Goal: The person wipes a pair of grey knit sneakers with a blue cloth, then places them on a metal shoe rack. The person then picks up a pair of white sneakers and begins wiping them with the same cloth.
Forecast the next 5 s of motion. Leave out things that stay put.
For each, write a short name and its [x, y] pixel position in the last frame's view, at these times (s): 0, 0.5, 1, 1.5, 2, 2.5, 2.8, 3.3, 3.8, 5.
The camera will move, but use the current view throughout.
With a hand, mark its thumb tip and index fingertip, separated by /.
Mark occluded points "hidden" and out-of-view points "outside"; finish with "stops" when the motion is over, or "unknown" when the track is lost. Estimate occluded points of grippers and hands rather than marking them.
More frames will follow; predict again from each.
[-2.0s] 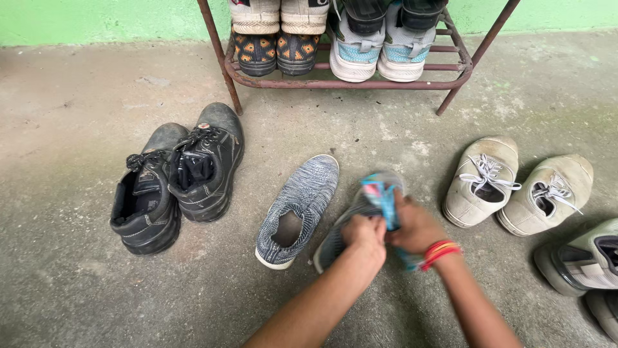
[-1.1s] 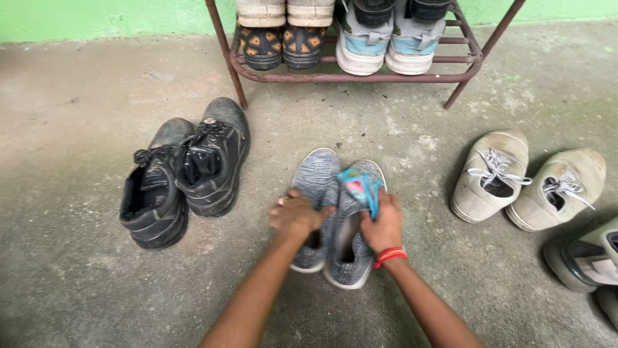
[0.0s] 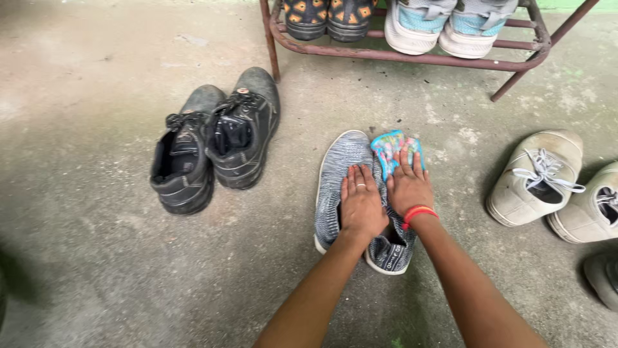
blue patterned cloth: [394, 152] [403, 201] [387, 168] [414, 202] [362, 154] [397, 178] [403, 171] [398, 215] [368, 148] [351, 172]
left hand: [383, 209]/[361, 165] [383, 215]/[363, 169] [378, 206]/[361, 167] [383, 212]/[366, 185] [384, 207]/[357, 183] [382, 206]/[346, 160] [380, 206]/[349, 178] [378, 207]/[349, 178] [380, 203]/[353, 185] [380, 202]/[327, 164]
right hand: [390, 179]/[397, 160] [392, 200]/[398, 197] [384, 183]/[385, 167] [406, 187]/[402, 177] [362, 177]/[349, 161] [408, 164]/[399, 155] [405, 157]/[408, 143] [386, 194]/[391, 193] [360, 137]/[367, 118] [350, 180]/[342, 166]

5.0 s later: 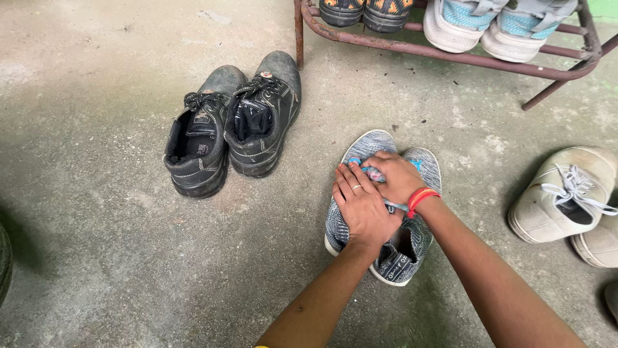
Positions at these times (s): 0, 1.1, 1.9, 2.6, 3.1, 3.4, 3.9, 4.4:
blue patterned cloth: [373, 174] [370, 155] [367, 159] [383, 177] [373, 150] [381, 174] [400, 147] [410, 179]
left hand: [401, 209]/[350, 164] [395, 211]/[354, 166] [398, 211]/[356, 167] [401, 207]/[356, 167] [401, 207]/[355, 169] [401, 206]/[357, 169] [398, 216]/[357, 174] [398, 203]/[380, 174]
right hand: [371, 182]/[364, 166] [379, 165]/[369, 152] [376, 173]/[368, 155] [376, 183]/[366, 167] [373, 164]/[373, 146] [374, 180]/[366, 164] [405, 154]/[409, 138] [417, 189]/[426, 172]

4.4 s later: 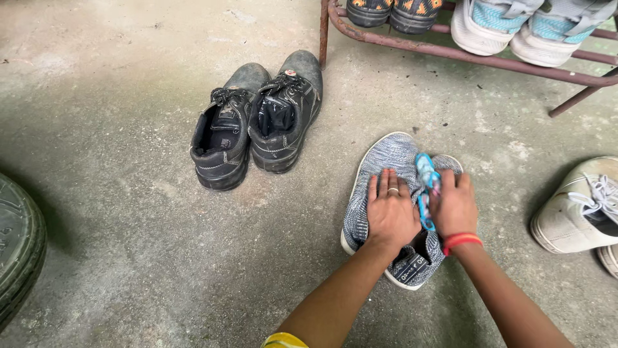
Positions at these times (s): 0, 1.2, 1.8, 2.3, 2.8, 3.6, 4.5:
grey knit sneaker: [377, 190] [375, 192] [371, 193] [372, 191] [377, 189] [378, 191] [373, 202]
blue patterned cloth: [427, 182] [427, 184] [398, 158] [405, 166] [460, 174] [443, 192] [423, 189]
left hand: [414, 205]/[397, 175] [414, 201]/[393, 178] [413, 205]/[385, 173] [410, 203]/[382, 174] [417, 215]/[386, 175] [418, 216]/[384, 179] [406, 227]/[380, 195]
right hand: [433, 192]/[443, 176] [424, 192]/[440, 183] [397, 176]/[401, 147] [414, 185]/[411, 158] [455, 192]/[457, 166] [445, 212]/[452, 183] [430, 204]/[431, 178]

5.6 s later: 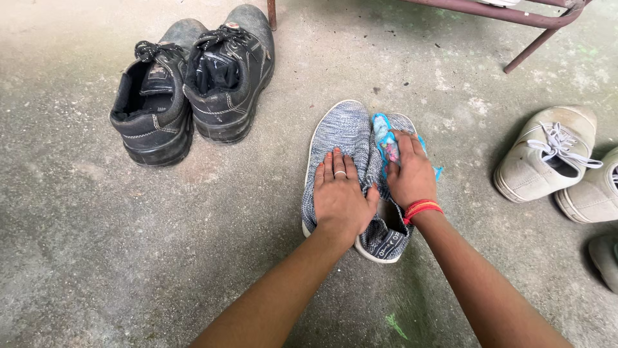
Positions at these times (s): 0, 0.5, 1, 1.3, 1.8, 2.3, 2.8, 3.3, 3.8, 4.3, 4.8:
grey knit sneaker: [336, 164] [335, 166] [335, 165] [335, 162] [334, 158] [339, 158] [340, 172] [342, 166] [348, 140] [387, 77] outside
grey knit sneaker: [389, 189] [390, 188] [386, 186] [386, 186] [386, 186] [386, 186] [388, 190] [389, 187] [396, 153] [454, 95] outside
blue patterned cloth: [386, 140] [384, 146] [389, 142] [389, 145] [402, 143] [458, 164] [498, 219] stops
left hand: [373, 186]/[342, 155] [373, 186]/[342, 155] [371, 186]/[341, 155] [369, 183]/[341, 153] [369, 181]/[341, 150] [377, 178]/[344, 148] [344, 163]/[316, 153] [324, 172]/[306, 156] [332, 132]/[317, 123] [367, 56]/[370, 62] outside
right hand: [393, 165]/[394, 132] [383, 164]/[390, 140] [396, 160]/[400, 136] [397, 164]/[402, 141] [398, 173]/[409, 146] [435, 174]/[453, 164] [408, 189]/[427, 168] [398, 190]/[395, 197] [408, 163]/[401, 162] [491, 83]/[466, 92] outside

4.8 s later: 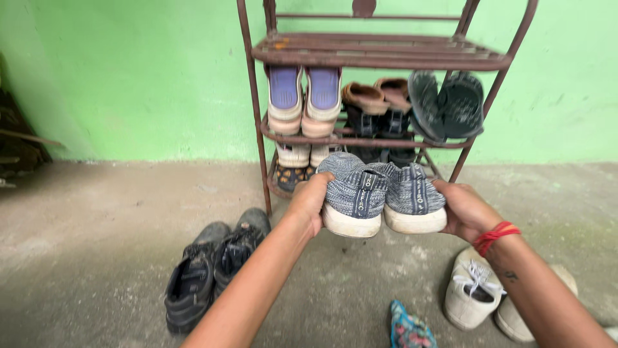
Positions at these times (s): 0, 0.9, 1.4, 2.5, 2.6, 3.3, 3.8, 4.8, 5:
grey knit sneaker: [351, 194] [311, 12] [287, 35] [279, 24] [281, 24] [279, 21] [278, 20] [279, 26] [279, 26]
grey knit sneaker: [410, 198] [365, 10] [333, 38] [320, 26] [322, 26] [315, 27] [318, 21] [322, 27] [322, 27]
left hand: [331, 176]/[340, 180] outside [264, 16]/[267, 28] [294, 43]/[248, 10] [292, 43]/[248, 11] [288, 36]/[259, 24] [292, 39]/[233, 14] [293, 52]/[249, 25] [320, 79]/[276, 45]
right hand: [429, 183]/[414, 190] outside/[380, 7] [351, 23]/[347, 38] [312, 41]/[332, 35] [312, 41]/[333, 35] [304, 39]/[340, 23] [311, 47]/[314, 44] [317, 78]/[331, 30] [336, 98]/[339, 53]

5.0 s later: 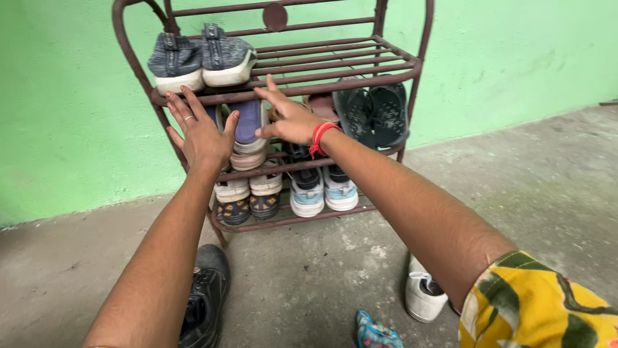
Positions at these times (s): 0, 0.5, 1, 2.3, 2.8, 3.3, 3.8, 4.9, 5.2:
blue patterned cloth: [377, 332] [377, 332] outside [479, 340] [397, 336] outside outside [327, 310] [326, 306]
white lace-up sneaker: [425, 290] [425, 290] [425, 290] [449, 273] [352, 294] [300, 331] outside outside outside
white lace-up sneaker: hidden [495, 281] [495, 281] [492, 279] [383, 285] [345, 326] [340, 342] outside [339, 347]
left hand: [238, 115]/[179, 86] [350, 246]/[325, 203] [383, 329]/[369, 300] [433, 303]/[434, 303] [349, 321]/[350, 318] outside outside outside outside
right hand: [258, 136]/[253, 85] [349, 249]/[334, 204] outside/[367, 319] [466, 310]/[465, 297] [391, 328]/[382, 305] outside [367, 339]/[361, 327] [342, 329]/[333, 305] [346, 315]/[338, 294]

